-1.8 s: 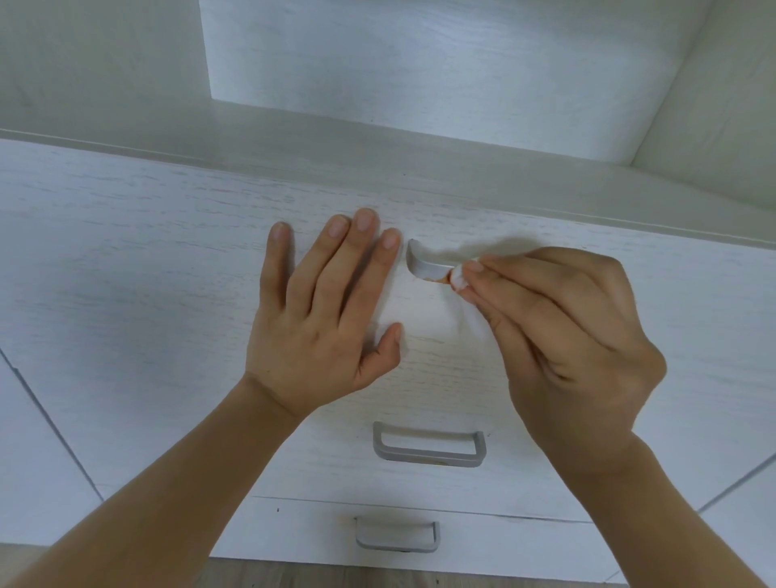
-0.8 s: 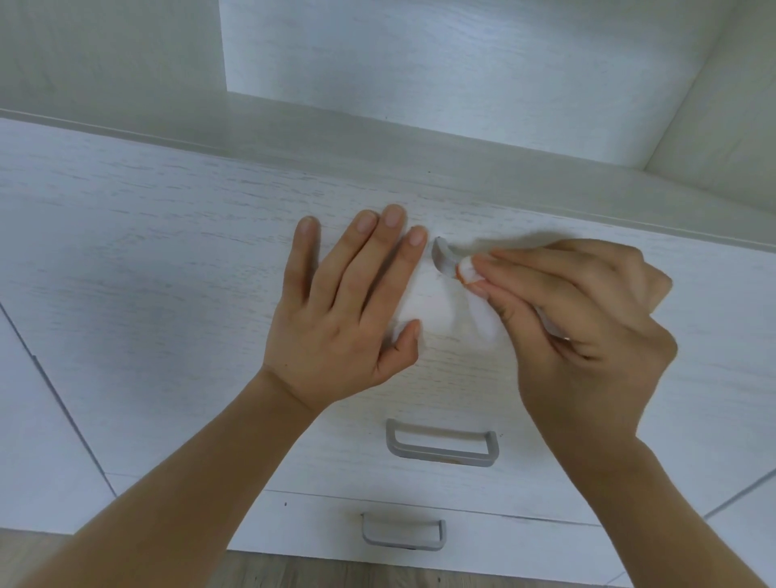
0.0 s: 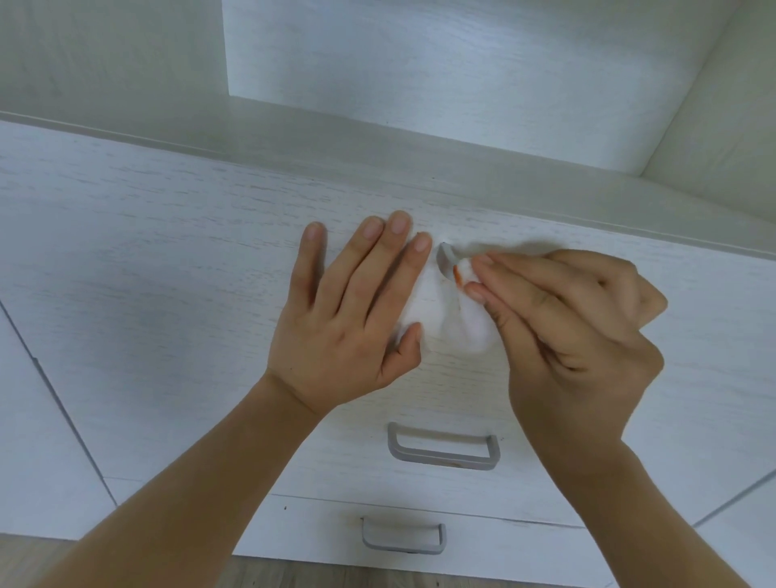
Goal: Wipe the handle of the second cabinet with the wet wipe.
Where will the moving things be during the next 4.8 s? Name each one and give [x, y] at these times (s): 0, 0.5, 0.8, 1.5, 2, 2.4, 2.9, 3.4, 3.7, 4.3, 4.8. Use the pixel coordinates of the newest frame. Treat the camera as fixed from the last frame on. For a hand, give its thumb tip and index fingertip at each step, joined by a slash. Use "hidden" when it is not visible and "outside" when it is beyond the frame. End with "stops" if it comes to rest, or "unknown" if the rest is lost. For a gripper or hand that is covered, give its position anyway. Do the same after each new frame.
white wet wipe with orange stains: [473, 309] [478, 309] [457, 301] [449, 303] [437, 296] [474, 310] [434, 290] [540, 323] [571, 328] [593, 467] [530, 486]
left hand: [417, 307]/[413, 220] [400, 302]/[411, 222] [405, 303]/[414, 224] [398, 304]/[393, 222] [391, 310]/[391, 229] [393, 310]/[391, 229] [393, 312]/[388, 229] [390, 311]/[385, 229] [390, 309]/[384, 229] [390, 432]/[373, 354] [394, 456]/[373, 397]
right hand: [486, 275]/[491, 260] [498, 268]/[500, 264] [462, 266]/[467, 253] [474, 261]/[482, 260] [444, 255]/[447, 255] [496, 259]/[505, 261] [439, 250]/[444, 252] [546, 286]/[559, 278] [579, 297]/[595, 277] [599, 431]/[590, 421] [533, 465]/[534, 456]

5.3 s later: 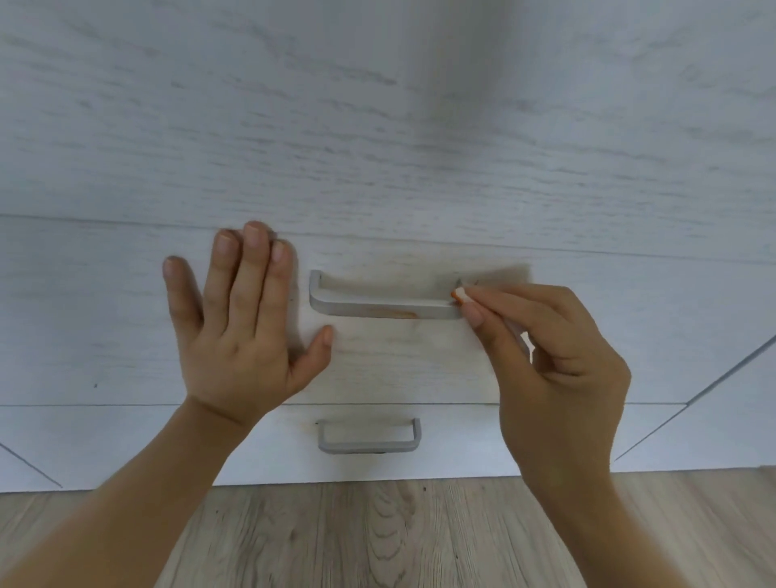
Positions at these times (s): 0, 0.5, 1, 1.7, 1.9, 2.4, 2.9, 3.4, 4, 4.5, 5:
white wet wipe with orange stains: [462, 297] [464, 300] [449, 312] [455, 307] [443, 312] [440, 294] [466, 316] [435, 310] [445, 309] [402, 310] [397, 309]
right hand: [467, 301]/[471, 281] [460, 299]/[471, 292] [466, 307]/[473, 294] [470, 296]/[475, 284] [454, 303]/[462, 286] [451, 300]/[449, 285] [450, 313]/[445, 300] [450, 303]/[446, 286] [459, 290]/[461, 275] [420, 296]/[418, 285] [415, 294]/[408, 287]

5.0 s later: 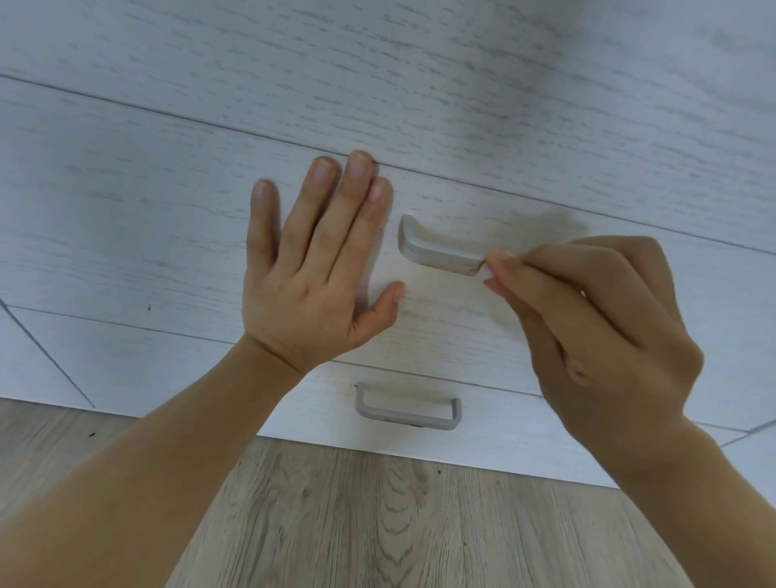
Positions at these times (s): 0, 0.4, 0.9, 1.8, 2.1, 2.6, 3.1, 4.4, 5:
white wet wipe with orange stains: [486, 273] [471, 267] [450, 266] [440, 265] [438, 266] [453, 260] [408, 249] [394, 244] [446, 269]
left hand: [399, 270]/[373, 168] [398, 270]/[373, 169] [398, 269]/[373, 170] [399, 272]/[375, 177] [399, 272]/[375, 173] [395, 264]/[367, 173] [381, 289]/[360, 211] stops
right hand: [510, 259]/[504, 249] [491, 255]/[490, 251] [469, 260]/[464, 253] [463, 255]/[459, 246] [458, 254]/[455, 250] [475, 246]/[474, 230] [426, 235]/[420, 234] [414, 235]/[415, 227] [472, 258]/[469, 240]

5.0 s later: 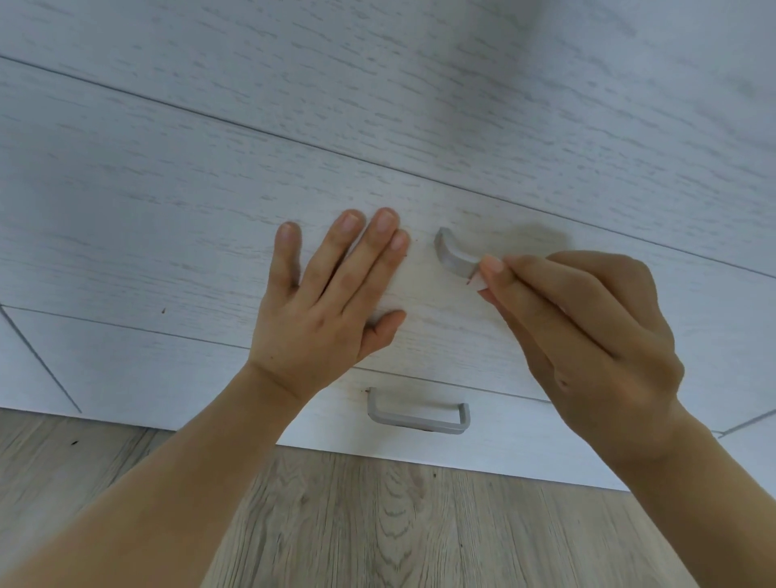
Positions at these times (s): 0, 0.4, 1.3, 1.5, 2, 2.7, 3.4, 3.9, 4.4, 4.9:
white wet wipe with orange stains: [478, 280] [525, 291] [549, 436] [504, 457] [456, 425] [456, 436] [456, 432] [461, 436] [456, 439] [444, 435]
left hand: [403, 300]/[396, 224] [402, 298]/[394, 223] [350, 356]/[351, 286] [339, 377]/[344, 313] [356, 365]/[345, 318] [363, 371]/[346, 327] stops
right hand: [502, 270]/[503, 253] [548, 280]/[552, 264] [557, 388]/[558, 363] [510, 421]/[506, 395] [464, 402]/[462, 388] [469, 425]/[465, 412] [472, 424]/[466, 406] [455, 434]/[460, 415] [456, 433]/[457, 415] [440, 430]/[444, 411]

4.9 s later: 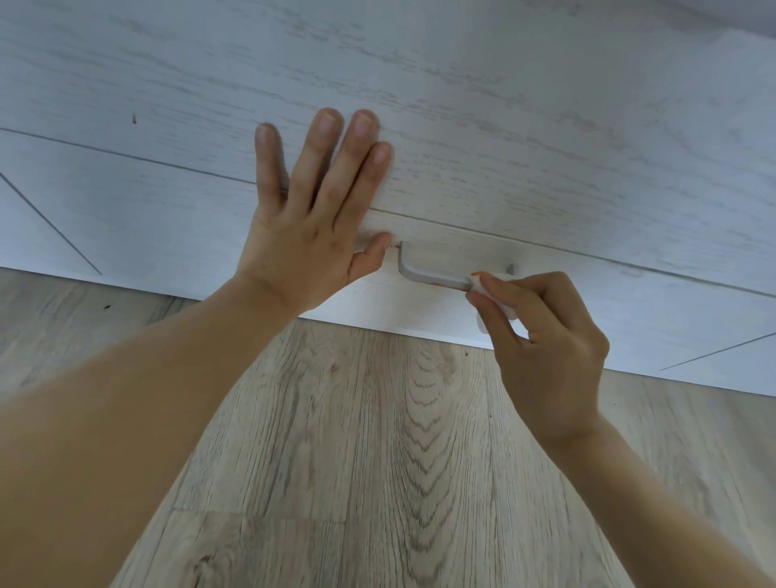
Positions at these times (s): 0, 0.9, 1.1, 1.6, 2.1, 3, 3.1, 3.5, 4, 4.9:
white wet wipe with orange stains: [487, 297] [474, 290] [487, 294] [470, 288] [471, 288] [447, 284] [447, 285] [447, 283] [425, 280] [387, 269]
left hand: [393, 223]/[369, 137] [386, 254]/[356, 192] [387, 256]/[358, 194] [387, 258]/[358, 192] [379, 259]/[356, 191] [380, 258]/[359, 191] [380, 258]/[359, 193] [380, 259]/[362, 196] [382, 259]/[361, 197] [330, 255]/[341, 208]
right hand: [483, 293]/[489, 271] [476, 284]/[480, 266] [479, 285]/[487, 271] [464, 279]/[475, 265] [461, 279]/[470, 262] [449, 275]/[453, 268] [450, 276]/[454, 266] [441, 272]/[449, 263] [425, 271]/[433, 261] [397, 255]/[391, 253]

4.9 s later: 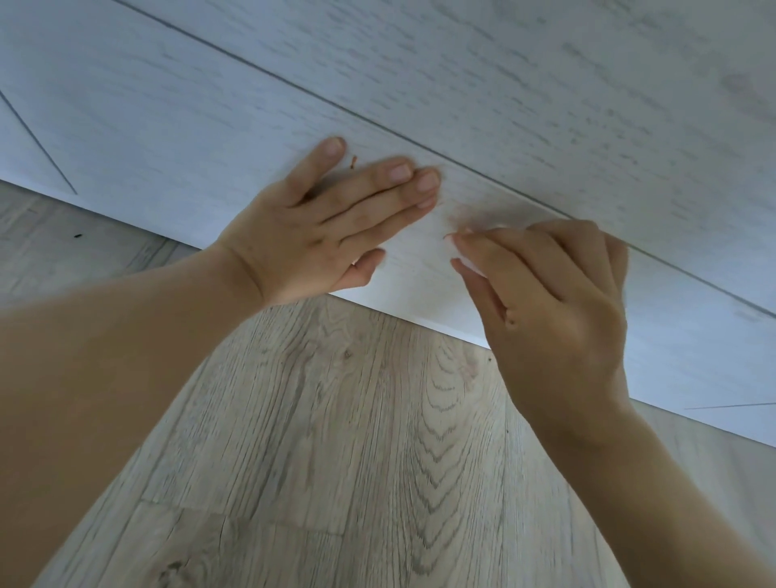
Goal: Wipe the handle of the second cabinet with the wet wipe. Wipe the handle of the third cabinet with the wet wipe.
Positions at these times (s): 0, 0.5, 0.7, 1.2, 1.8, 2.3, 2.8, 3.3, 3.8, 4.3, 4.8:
white wet wipe with orange stains: [467, 257] [497, 267] [511, 277] [538, 287] [612, 307] [572, 282] hidden hidden hidden hidden hidden
left hand: [381, 224]/[427, 166] [385, 230]/[426, 166] [386, 229]/[425, 167] [382, 241]/[422, 164] [409, 244]/[462, 170] [423, 243]/[498, 159] [689, 119]/[553, 43] unknown
right hand: [484, 242]/[476, 238] [495, 257]/[504, 244] [505, 267]/[510, 261] [534, 285]/[541, 283] [601, 318]/[614, 307] [566, 279]/[568, 261] unknown

